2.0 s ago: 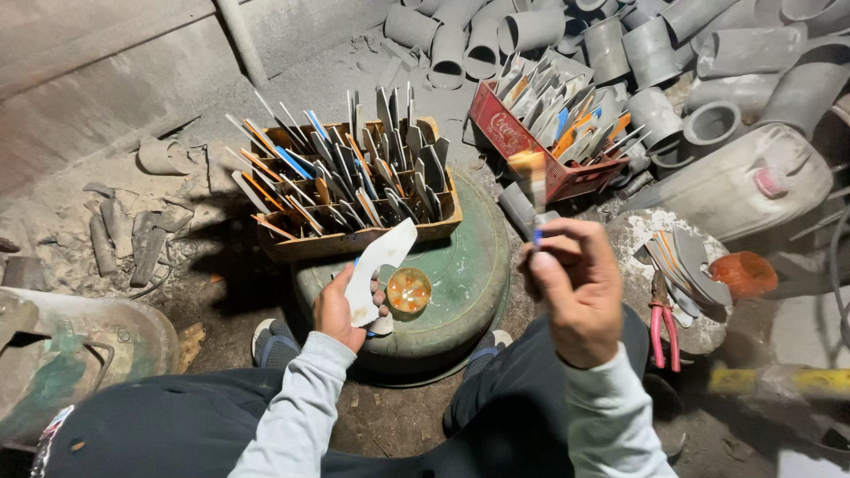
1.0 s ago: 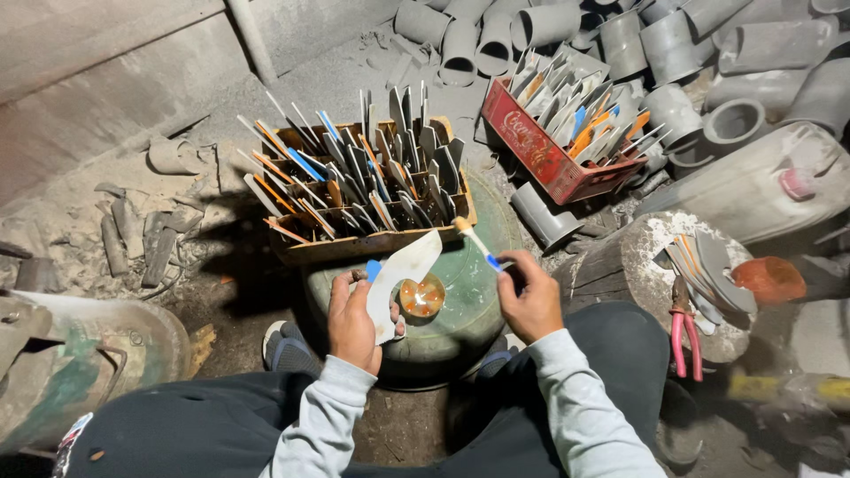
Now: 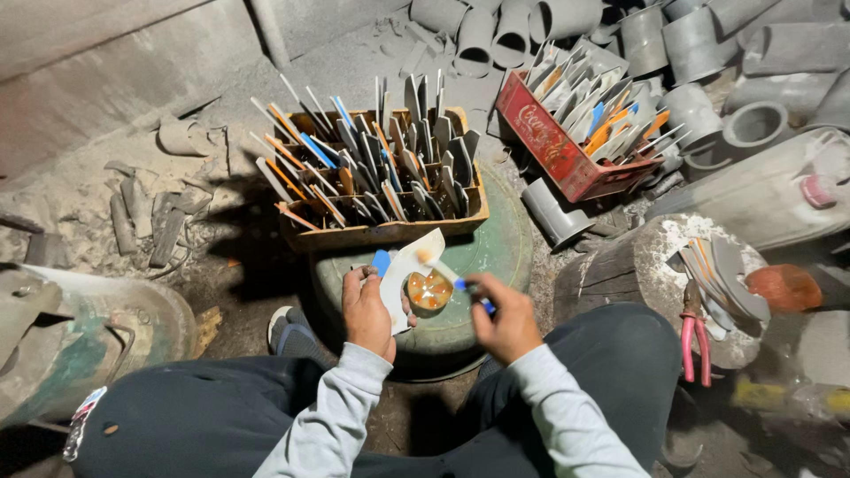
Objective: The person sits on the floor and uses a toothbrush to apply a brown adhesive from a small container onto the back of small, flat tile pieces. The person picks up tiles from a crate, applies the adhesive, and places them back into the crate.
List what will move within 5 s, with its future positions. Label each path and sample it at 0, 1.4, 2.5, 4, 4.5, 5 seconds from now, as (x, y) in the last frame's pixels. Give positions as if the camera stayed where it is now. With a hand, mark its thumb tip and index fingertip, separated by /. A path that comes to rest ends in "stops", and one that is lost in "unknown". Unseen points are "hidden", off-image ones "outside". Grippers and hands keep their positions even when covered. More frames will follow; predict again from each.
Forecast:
blue and white toothbrush: (460, 283) (442, 302) (456, 294) (472, 290) (467, 309) (467, 306)
white curved tile piece: (400, 272) (406, 256) (401, 268) (419, 278) (423, 277) (431, 286)
stack of grey and blue curved tile pieces: (382, 267) (392, 264) (372, 291) stops
left hand: (373, 275)/(379, 268) (375, 274)/(373, 252) (363, 305)/(378, 265) (375, 314)/(394, 281) (380, 317)/(397, 283) (387, 319)/(409, 288)
right hand: (475, 300)/(466, 281) (431, 320)/(428, 331) (471, 308)/(468, 288) (462, 308)/(479, 289) (493, 321)/(485, 304) (494, 331)/(478, 305)

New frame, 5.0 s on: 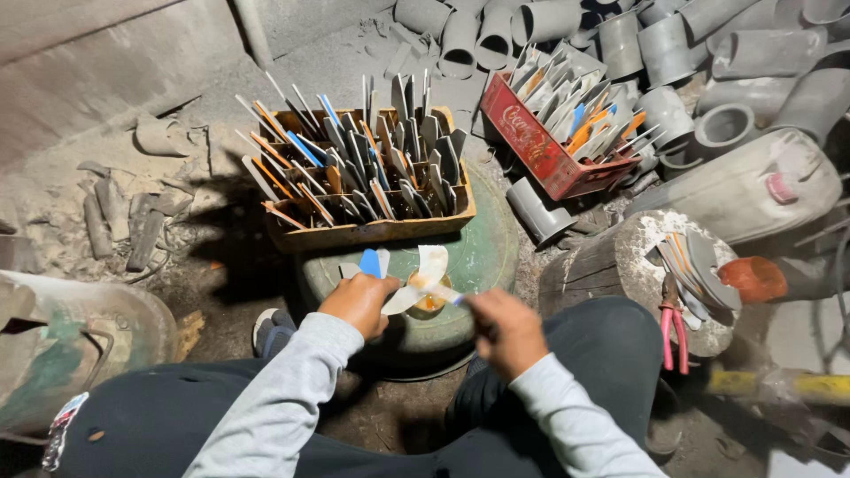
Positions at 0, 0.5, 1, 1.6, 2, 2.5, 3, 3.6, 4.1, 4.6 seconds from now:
blue and white toothbrush: (457, 299) (478, 274) (494, 263) (448, 302) (450, 295) (448, 288) (470, 302) (457, 290) (476, 266) (467, 271)
white curved tile piece: (421, 280) (427, 282) (437, 283) (411, 274) (402, 267) (405, 274) (403, 272) (414, 280) (415, 281) (421, 287)
left hand: (377, 313)/(399, 282) (378, 317)/(408, 282) (382, 319)/(407, 285) (369, 313)/(388, 277) (364, 306)/(380, 273) (363, 313)/(384, 280) (361, 313)/(383, 280) (369, 316)/(390, 285) stops
right hand: (483, 322)/(467, 297) (491, 291)/(480, 276) (509, 277)/(498, 257) (474, 319)/(463, 299) (467, 303)/(451, 286) (465, 294)/(451, 283) (489, 323)/(485, 303) (480, 303)/(463, 283) (497, 290)/(485, 270) (493, 289)/(480, 266)

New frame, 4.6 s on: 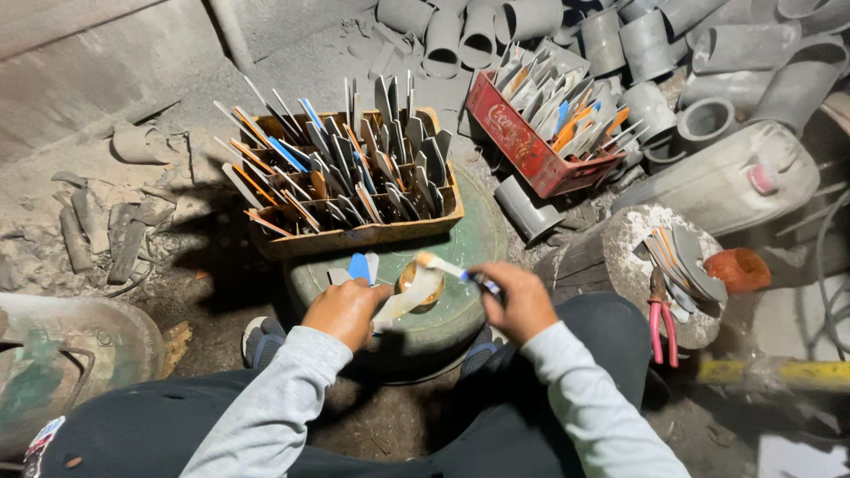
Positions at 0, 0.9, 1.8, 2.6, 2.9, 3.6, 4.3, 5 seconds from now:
blue and white toothbrush: (462, 274) (464, 267) (476, 254) (484, 248) (498, 235) (471, 257) (448, 260) (422, 256)
white curved tile piece: (416, 291) (410, 284) (258, 219) (266, 226) stops
left hand: (367, 326)/(390, 292) (368, 320)/(388, 286) (212, 219)/(232, 194) (289, 185)/(253, 156) (355, 311)/(341, 295) (352, 310)/(327, 303) (355, 296)/(323, 290) (388, 310)/(358, 291)
right hand: (489, 291)/(475, 268) (501, 281)/(487, 259) (493, 266)/(488, 254) (500, 254)/(492, 245) (489, 259)/(497, 248) (468, 271)/(464, 263) (451, 274)/(446, 269) (425, 267)/(422, 266)

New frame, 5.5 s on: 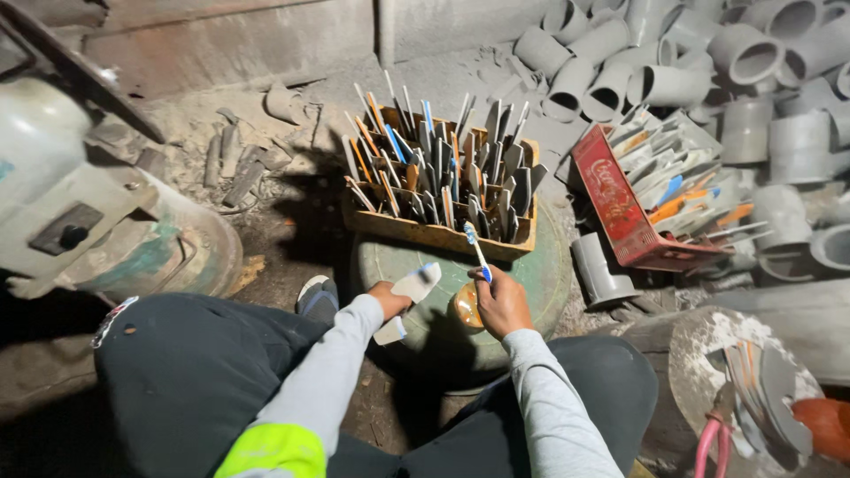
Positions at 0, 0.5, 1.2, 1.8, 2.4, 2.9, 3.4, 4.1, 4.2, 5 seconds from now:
blue and white toothbrush: (482, 260) (376, 257) (362, 232) (348, 207) (402, 234) (440, 253) (485, 328) (476, 304) (476, 301) outside
stack of grey and blue curved tile pieces: (406, 295) (356, 374) (171, 363) (3, 353) outside hidden hidden hidden hidden hidden
small round container of brown adhesive: (470, 307) (470, 307) (470, 307) (470, 307) (470, 307) (470, 307) (470, 307) (482, 303) (486, 302) (823, 468)
left hand: (408, 302)/(402, 300) (364, 340)/(361, 328) (159, 369)/(202, 359) outside outside outside (109, 165)/(117, 159) (448, 299)/(441, 296) (444, 288)/(439, 286) (426, 284)/(427, 283)
right hand: (479, 273)/(475, 269) (377, 280)/(371, 278) (321, 281)/(319, 269) (282, 230)/(285, 212) (319, 272)/(332, 255) (449, 277)/(462, 266) (503, 319)/(512, 313) (484, 304)/(490, 303) (487, 302)/(494, 302) (793, 475)/outside

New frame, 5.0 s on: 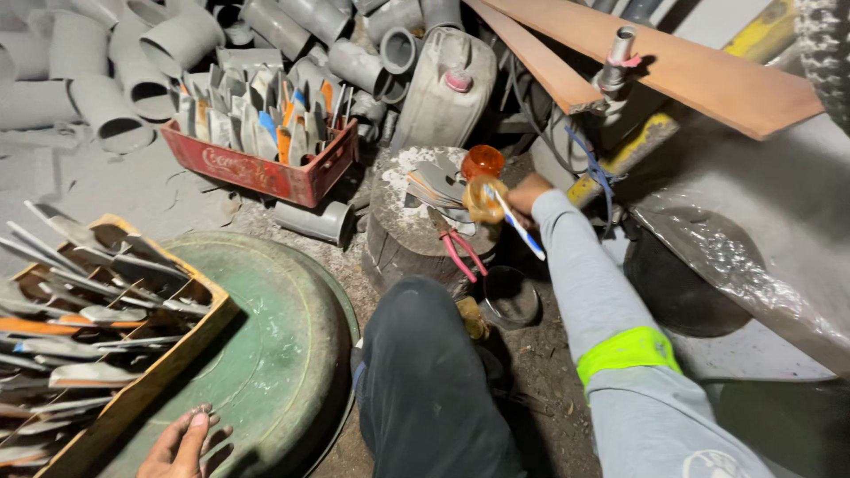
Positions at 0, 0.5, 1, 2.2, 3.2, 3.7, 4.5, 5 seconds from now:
blue and white toothbrush: (519, 227) (495, 269) (480, 268) (494, 260) (487, 238) (495, 239) (514, 184) (514, 184)
small round container of brown adhesive: (486, 199) (491, 231) (487, 226) (494, 232) (484, 228) (488, 228) (476, 185) (476, 185)
yellow crate of tile pieces: (93, 339) (93, 339) (93, 339) (93, 339) (93, 339) (93, 339) (93, 339) (129, 337)
left hand: (200, 421)/(206, 414) (328, 313)/(315, 295) (470, 253)/(472, 245) (475, 248)/(474, 244) (447, 211)/(429, 200) (374, 183)/(424, 187) outside/(45, 277) outside
right hand: (501, 200)/(508, 207) (505, 240)/(504, 249) (496, 238)/(497, 251) (517, 253)/(511, 245) (512, 220)/(511, 215) (514, 218)/(515, 220) (239, 261)/(220, 247) (212, 239)/(217, 249)

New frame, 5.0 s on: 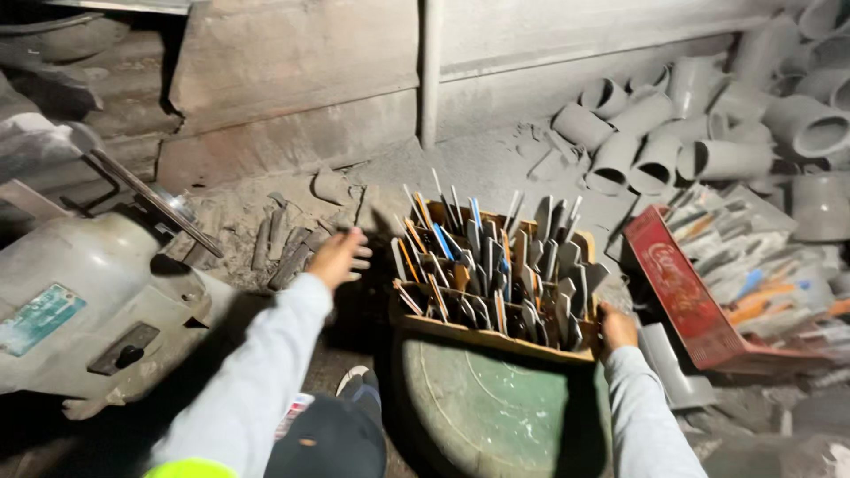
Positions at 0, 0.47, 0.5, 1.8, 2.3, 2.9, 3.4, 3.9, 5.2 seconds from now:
yellow crate of tile pieces: (497, 281) (509, 274) (509, 274) (342, 249) (343, 257) (331, 219) stops
red Coca-Cola crate of tile pieces: (724, 285) (724, 285) (724, 285) (724, 285) (724, 285) (724, 285) (698, 237) (701, 264) (495, 305)
left hand: (354, 228)/(366, 239) (384, 221)/(394, 239) (383, 219)/(393, 237) (218, 224)/(230, 243) (226, 224)/(233, 237) (365, 190)/(365, 184) (597, 241)/(595, 246) (656, 275)/(648, 277) (371, 269)/(383, 282)
right hand: (605, 297)/(594, 302) (621, 281)/(601, 287) (622, 281)/(600, 287) (409, 170)/(403, 193) (413, 181)/(406, 201) (613, 189)/(598, 202) (760, 284)/(752, 290) (727, 320)/(709, 328) (597, 356)/(588, 358)

